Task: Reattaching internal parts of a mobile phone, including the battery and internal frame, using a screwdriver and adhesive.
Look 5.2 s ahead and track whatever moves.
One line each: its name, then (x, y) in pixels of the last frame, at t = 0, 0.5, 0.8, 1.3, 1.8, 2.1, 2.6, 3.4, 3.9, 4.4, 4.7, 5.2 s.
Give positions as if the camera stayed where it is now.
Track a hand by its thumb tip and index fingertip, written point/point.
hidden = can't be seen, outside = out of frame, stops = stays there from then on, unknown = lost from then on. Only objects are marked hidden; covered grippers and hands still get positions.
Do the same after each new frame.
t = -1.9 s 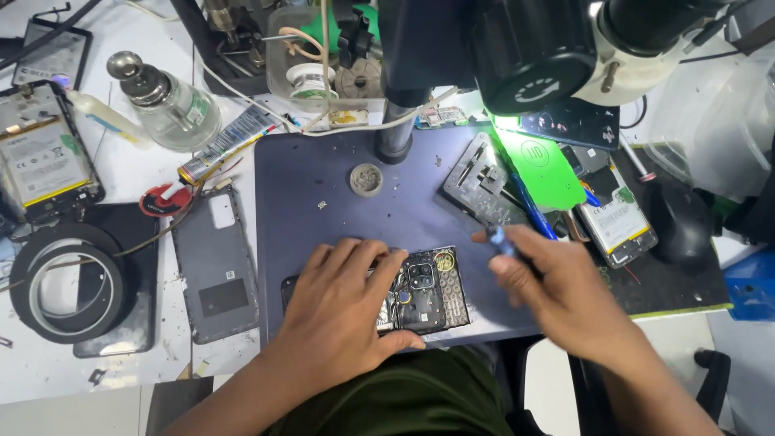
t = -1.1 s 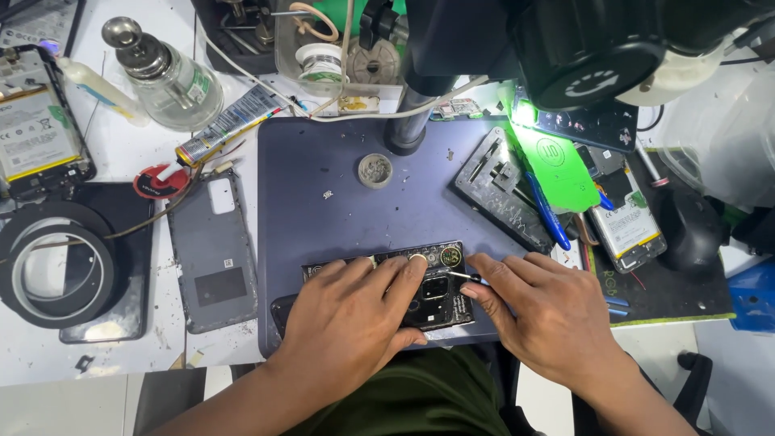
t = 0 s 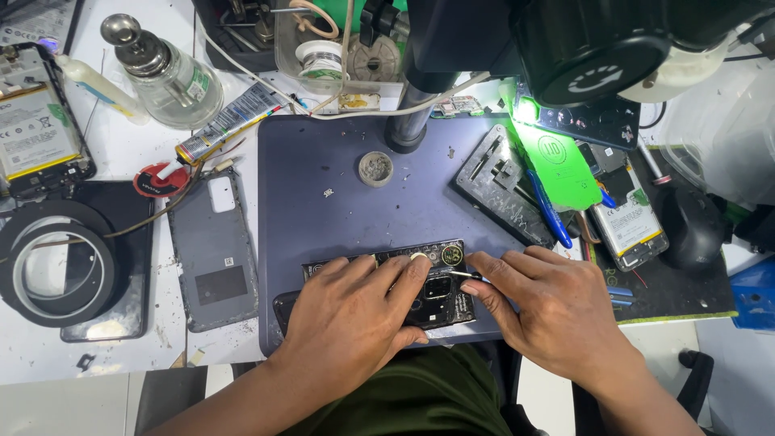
opened black smartphone: (369, 308) (370, 305) (371, 306) (393, 320) (395, 330) stops
blue precision screwdriver: (539, 286) (542, 285) (549, 285) (521, 278) (507, 285) (506, 286) (505, 285) (507, 285) (508, 285) (510, 287) stops
left hand: (422, 344)/(421, 262) (422, 343)/(421, 261) (423, 345)/(424, 263) (424, 299)/(397, 255) (427, 295)/(419, 263) (428, 295)/(418, 262) (430, 296)/(419, 264) (432, 298)/(423, 264) stops
right hand: (468, 287)/(470, 258) (469, 287)/(472, 257) (471, 284)/(476, 256) (504, 281)/(483, 235) (444, 286)/(435, 244) (440, 284)/(431, 245) (439, 284)/(432, 247) stops

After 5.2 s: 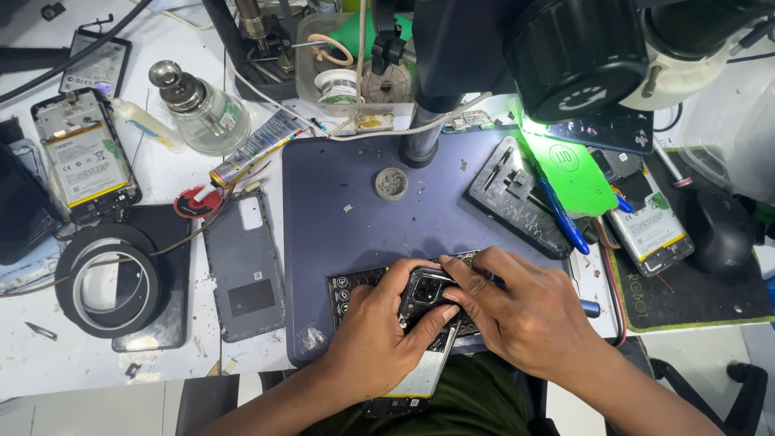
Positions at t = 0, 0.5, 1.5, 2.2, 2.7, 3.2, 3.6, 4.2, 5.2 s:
opened black smartphone: (414, 342) (414, 342) (395, 312) (373, 302) stops
blue precision screwdriver: (527, 292) (528, 291) (545, 249) (435, 292) (332, 333) (463, 308) (520, 318) (520, 323) (522, 325)
left hand: (451, 308)/(438, 273) (451, 307)/(438, 273) (449, 315)/(449, 261) (429, 208)/(447, 236) (438, 342)/(400, 354) (491, 307)/(517, 286) (399, 355)/(377, 278) (392, 343)/(374, 281) (392, 342)/(374, 280)
right hand: (451, 294)/(446, 260) (452, 295)/(445, 261) (522, 248)/(512, 229) (487, 249)/(521, 200) (510, 336)/(521, 340) (480, 347)/(478, 333) (457, 345)/(435, 300) (450, 349)/(429, 308) (448, 350)/(431, 308)

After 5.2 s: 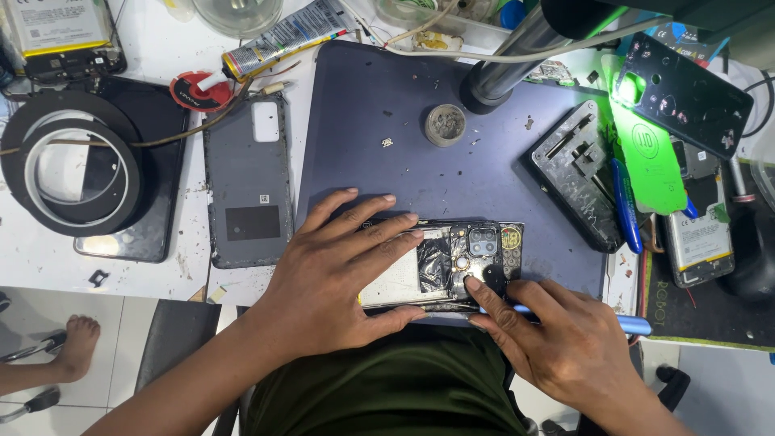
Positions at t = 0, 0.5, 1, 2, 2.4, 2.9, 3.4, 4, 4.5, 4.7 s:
blue precision screwdriver: (574, 319) (555, 306) (576, 280) (603, 224) (583, 186) (745, 291) (554, 253) (528, 244) (537, 244) (534, 244)
grey phone back cover: (248, 180) (248, 180) (258, 181) (401, 228) (385, 211) (414, 160) (315, 37) (307, 12) stops
left hand: (428, 309)/(422, 237) (434, 317)/(432, 230) (293, 189)/(193, 145) (420, 245)/(410, 201) (402, 230)/(398, 176) (360, 228)/(376, 212) (509, 186)/(544, 167) (488, 149)/(532, 185) (479, 142)/(512, 144) (481, 144)/(511, 136)
right hand: (476, 326)/(470, 279) (525, 315)/(526, 269) (544, 279)/(551, 240) (525, 223)/(522, 216) (555, 193)/(559, 110) (615, 266)/(628, 268) (537, 267)/(526, 222) (517, 263)/(518, 221) (522, 260)/(524, 220) (518, 263)/(517, 224)

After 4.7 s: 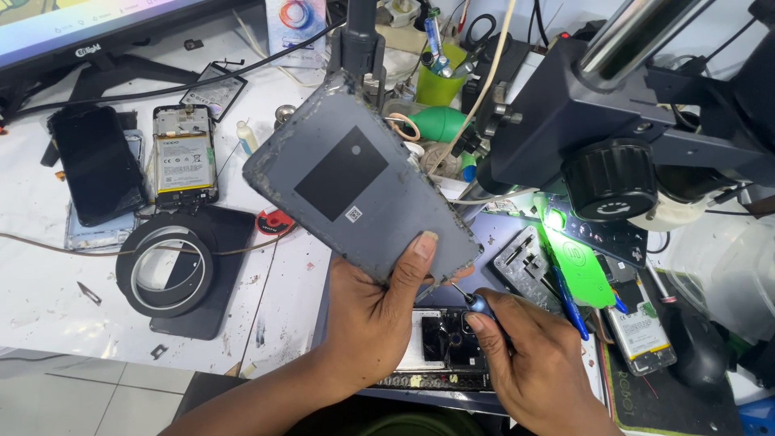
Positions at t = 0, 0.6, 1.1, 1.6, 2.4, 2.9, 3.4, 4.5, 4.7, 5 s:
blue precision screwdriver: (484, 310) (484, 313) (494, 315) (491, 309) (488, 310) (482, 314) (484, 311) (646, 330) (667, 319) (617, 307)
grey phone back cover: (362, 189) (359, 195) (350, 200) (350, 214) (348, 230) (346, 232) (350, 229) (424, 204) (443, 223) (459, 261)
left hand: (430, 242)/(448, 240) (430, 244)/(448, 239) (434, 240)/(435, 282) (442, 262)/(439, 245) (444, 268)/(443, 255) (442, 267)/(440, 259) (443, 266)/(441, 258) (444, 260)/(443, 239) (439, 280)/(426, 291) (440, 320)/(431, 322)
right hand: (474, 322)/(474, 298) (476, 322)/(478, 295) (483, 322)/(471, 286) (482, 320)/(481, 283) (482, 324)/(481, 288) (476, 327)/(475, 289) (479, 324)/(478, 287) (637, 356)/(622, 279) (645, 339)/(608, 322) (573, 319)/(581, 331)

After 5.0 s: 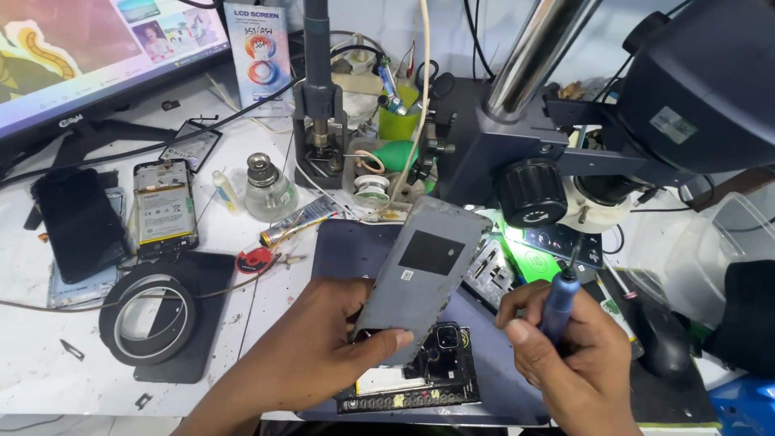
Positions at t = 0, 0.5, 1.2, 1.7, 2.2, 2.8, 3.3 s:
blue precision screwdriver: (558, 305) (649, 351) (661, 281) (638, 271) (617, 261) (601, 264) (601, 264)
grey phone back cover: (420, 280) (247, 287) (278, 298) stops
adhesive tube with yellow edge: (299, 222) (299, 222) (299, 222) (299, 222) (316, 220) (339, 262) (538, 322)
left hand: (404, 335)/(398, 339) (238, 324)/(233, 290) (274, 304)/(272, 268) (396, 326)/(393, 294) (281, 230)/(264, 233) (292, 290)/(294, 269) (472, 344)/(476, 298)
right hand: (520, 319)/(529, 330) (648, 351)/(617, 372) (667, 289)/(650, 311) unknown

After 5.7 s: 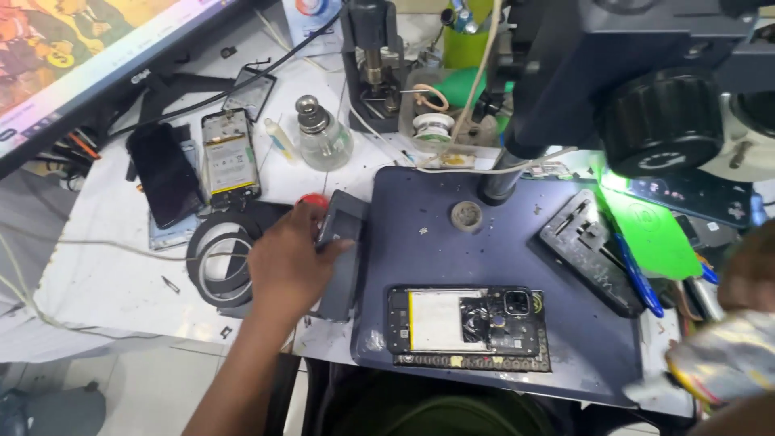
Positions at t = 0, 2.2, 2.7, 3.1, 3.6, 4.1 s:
grey phone back cover: (339, 254) (337, 259) (263, 248) (496, 306) (509, 298) (310, 225)
left hand: (347, 242)/(317, 222) (326, 246)/(302, 270) (260, 258)/(263, 242) (473, 298)/(531, 310) (503, 241)/(552, 317) (313, 217)/(311, 225)

